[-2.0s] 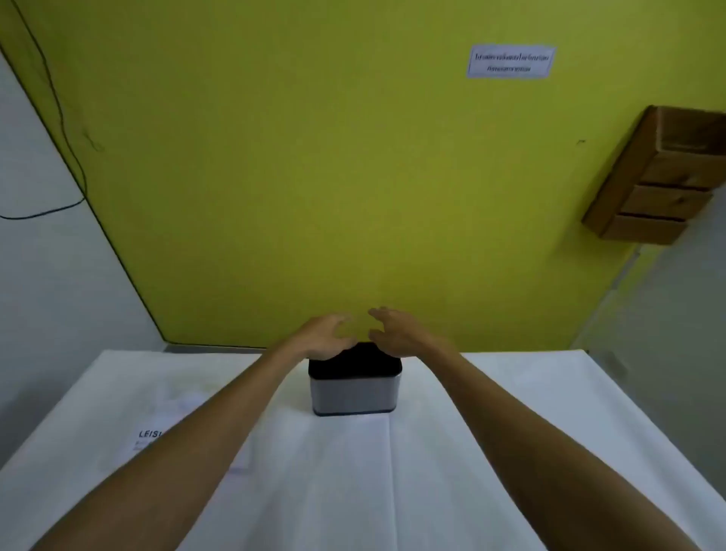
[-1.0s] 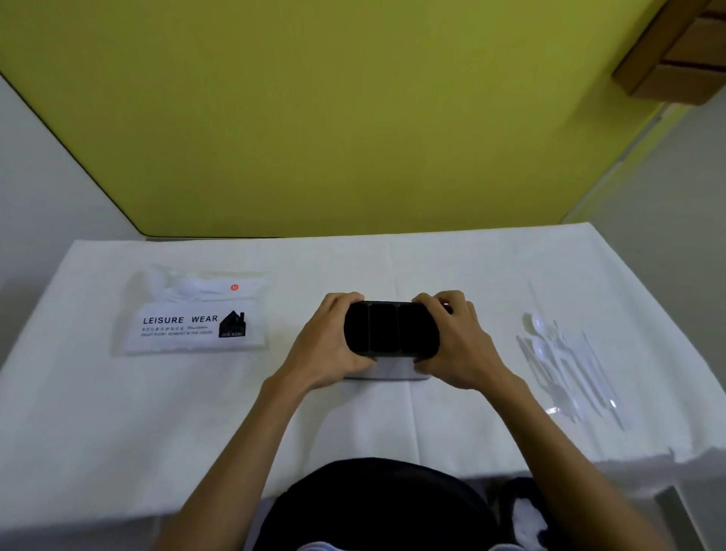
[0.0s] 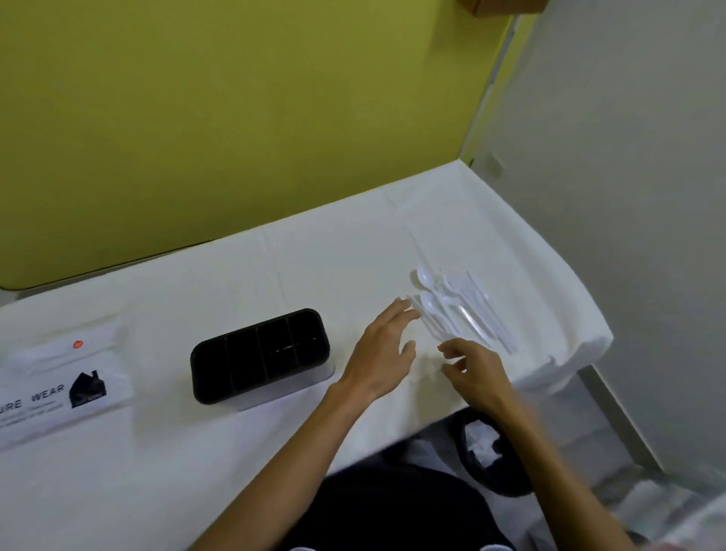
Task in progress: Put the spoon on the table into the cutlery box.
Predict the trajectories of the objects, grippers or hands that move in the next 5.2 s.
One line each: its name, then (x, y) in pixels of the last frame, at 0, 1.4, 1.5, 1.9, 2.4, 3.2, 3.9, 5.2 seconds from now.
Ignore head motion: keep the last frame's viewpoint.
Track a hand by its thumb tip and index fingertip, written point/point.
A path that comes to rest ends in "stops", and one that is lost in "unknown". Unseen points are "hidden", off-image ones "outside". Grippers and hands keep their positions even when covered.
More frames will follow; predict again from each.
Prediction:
white plastic spoons: (436, 302) (436, 302) (436, 302) (436, 296) (422, 293) (392, 319) (399, 286) (202, 354)
left hand: (411, 339)/(419, 309) (418, 325)/(415, 315) (421, 325)/(415, 315) (408, 306)/(409, 311) (402, 280)/(400, 281) (385, 289)/(386, 280) (398, 239)/(396, 248) (258, 298)/(259, 292)
right hand: (443, 363)/(439, 346) (464, 323)/(464, 318) (453, 321)/(459, 312) (451, 317)/(464, 315) (456, 307)/(459, 309) (451, 303)/(459, 308) (429, 301)/(432, 311) (332, 322)/(318, 312)

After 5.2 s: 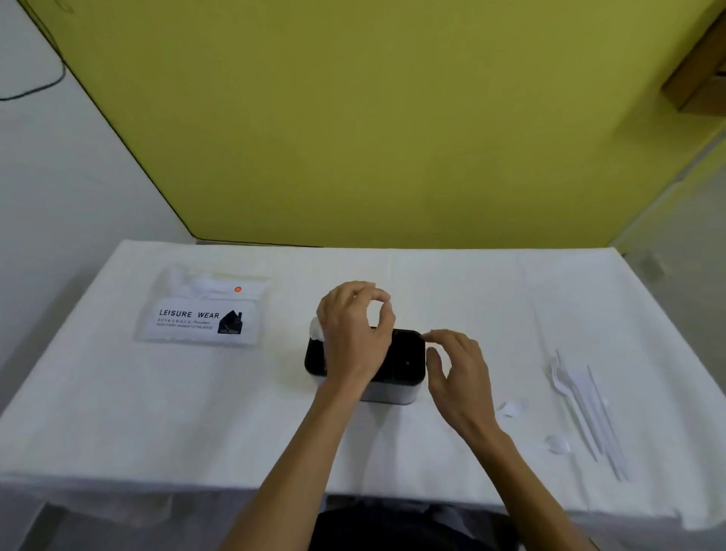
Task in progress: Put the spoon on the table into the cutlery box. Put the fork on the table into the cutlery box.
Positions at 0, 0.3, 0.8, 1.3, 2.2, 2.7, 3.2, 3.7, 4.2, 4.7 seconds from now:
white plastic forks: (568, 400) (568, 400) (568, 400) (543, 398) (545, 415) (519, 400) (524, 408) (536, 390) (524, 349) (352, 308)
left hand: (384, 304)/(386, 301) (496, 338)/(509, 335) (513, 389)/(505, 391) (537, 405)/(516, 387) (548, 376)/(536, 392) (547, 358)/(540, 372) (535, 368)/(539, 373) (551, 356)/(551, 366) (531, 289)/(530, 319) (353, 254)/(346, 289)
right hand: (434, 353)/(425, 339) (476, 398)/(478, 401) (528, 429)/(521, 419) (549, 428)/(561, 447) (558, 420)/(553, 415) (569, 407)/(569, 407) (601, 416)/(598, 414) (560, 396)/(561, 400) (540, 356)/(509, 351) (396, 344)/(391, 328)

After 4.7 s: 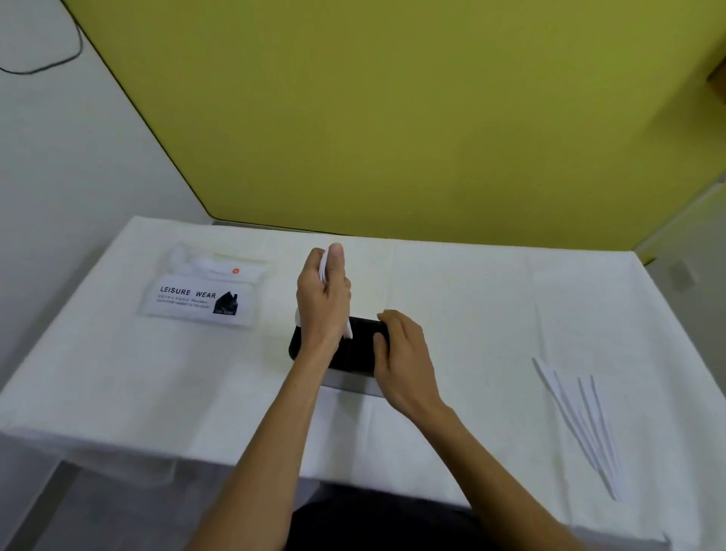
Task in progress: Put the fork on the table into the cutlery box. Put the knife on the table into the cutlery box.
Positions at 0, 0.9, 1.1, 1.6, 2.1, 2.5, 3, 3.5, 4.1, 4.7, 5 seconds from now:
white plastic forks: (335, 298) (330, 345) stops
white plastic knives: (585, 423) (585, 423) (585, 423) (576, 401) (563, 399) (512, 402) (509, 396) (520, 397) (521, 358) (418, 309) (347, 303)
left hand: (335, 243)/(328, 279) (373, 287)/(379, 276) (444, 301)/(455, 296) (540, 391)/(544, 387) (556, 386)/(539, 385) (525, 356)/(531, 363) (533, 350)/(526, 365) (543, 343)/(536, 353) (543, 321)/(536, 331) (414, 242)/(418, 284) (347, 256)/(361, 290)
right hand: (381, 337)/(379, 320) (390, 332)/(379, 319) (462, 346)/(452, 329) (591, 438)/(589, 434) (566, 424)/(575, 414) (567, 401)/(578, 411) (564, 410)/(562, 417) (570, 420)/(577, 431) (543, 377)/(554, 395) (459, 335)/(444, 329) (404, 339)/(394, 322)

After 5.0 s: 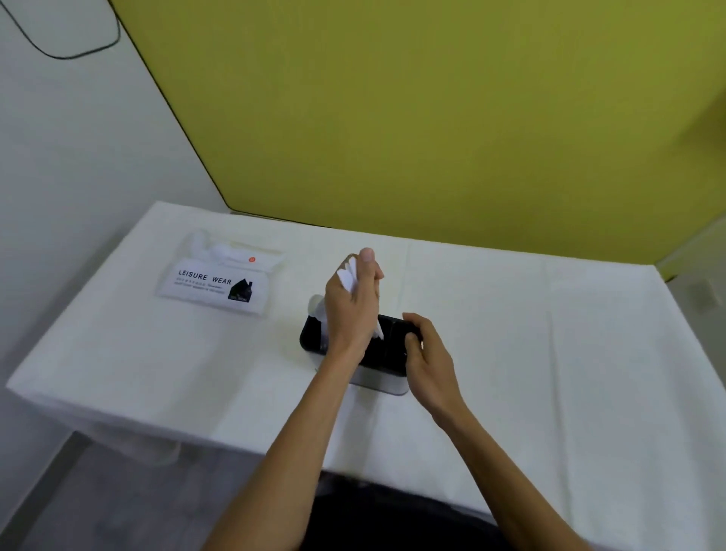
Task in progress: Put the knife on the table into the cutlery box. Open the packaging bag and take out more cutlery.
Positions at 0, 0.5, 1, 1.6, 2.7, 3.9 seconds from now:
white plastic knives: (360, 295) (371, 311) (377, 316) stops
clear printed packaging bag: (222, 274) (222, 274) (222, 274) (222, 274) (251, 287) (565, 298)
bundle of mixed white plastic cutlery: hidden hidden hidden hidden (203, 260) (536, 289)
left hand: (363, 249)/(375, 284) (393, 291)/(387, 283) (358, 249)/(363, 244) (230, 265)/(228, 260) (186, 257)/(216, 292) (545, 251)/(502, 261)
right hand: (413, 336)/(404, 319) (413, 334)/(399, 319) (403, 286)/(386, 284) (259, 237)/(252, 243) (198, 266)/(219, 282) (605, 351)/(624, 352)

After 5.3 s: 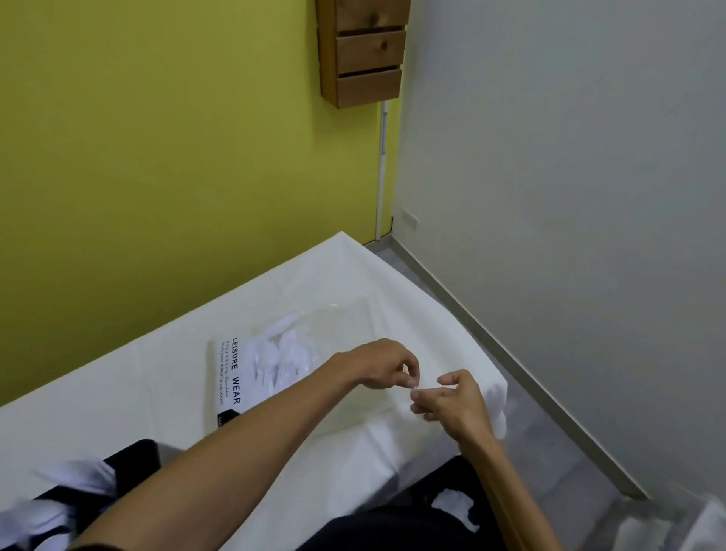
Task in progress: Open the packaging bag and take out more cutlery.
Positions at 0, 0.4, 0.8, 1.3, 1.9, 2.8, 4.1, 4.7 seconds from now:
clear printed packaging bag: (306, 366) (327, 382) (326, 377) (314, 378) (323, 370) (304, 371) (319, 366) (318, 362)
bundle of mixed white plastic cutlery: (281, 358) (287, 394) (280, 374) (274, 366) (294, 398) (289, 382) (297, 369) (308, 356)
left hand: (414, 381)/(412, 382) (343, 275)/(355, 279) (379, 309)/(351, 314) (378, 329)/(363, 340) (357, 309)/(347, 318) (263, 352)/(253, 377) (271, 361)/(254, 348) (255, 361)/(237, 351)
right hand: (412, 395)/(439, 384) (409, 400)/(432, 391) (404, 402)/(415, 384) (402, 391)/(409, 386) (395, 326)/(392, 324) (289, 369)/(310, 389) (271, 363)/(258, 374) (295, 367)/(287, 374)

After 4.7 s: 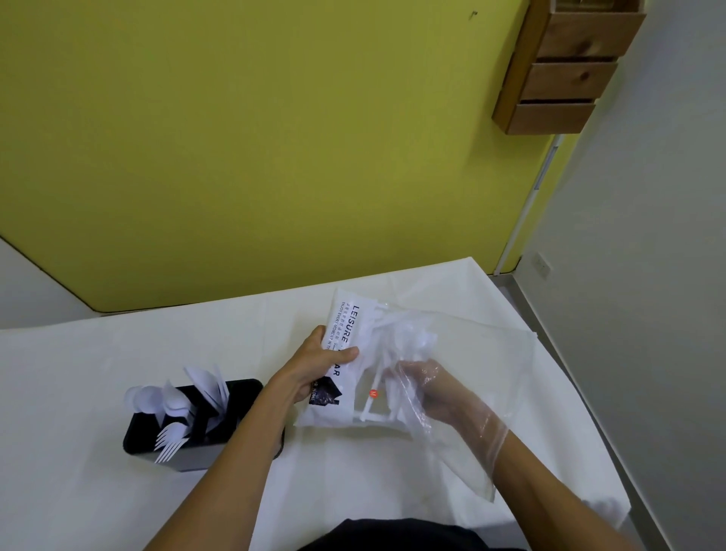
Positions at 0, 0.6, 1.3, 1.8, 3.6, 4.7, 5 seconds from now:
clear printed packaging bag: (417, 381) (413, 376) (378, 353) (349, 323) (422, 374) (431, 397) (433, 396)
bundle of mixed white plastic cutlery: (406, 369) (410, 367) (443, 365) (477, 381) hidden (488, 378) (488, 378)
left hand: (358, 353)/(345, 337) (359, 360)/(339, 335) (323, 343)/(303, 317) (306, 328)/(281, 308) (362, 361)/(350, 339) (343, 345)/(363, 352) (330, 334)/(349, 337)
right hand: (391, 374)/(381, 376) (391, 374)/(390, 378) (423, 376)/(431, 374) (463, 375)/(475, 386) (406, 346)/(403, 338) (360, 371)/(358, 371) (356, 356)/(354, 360)

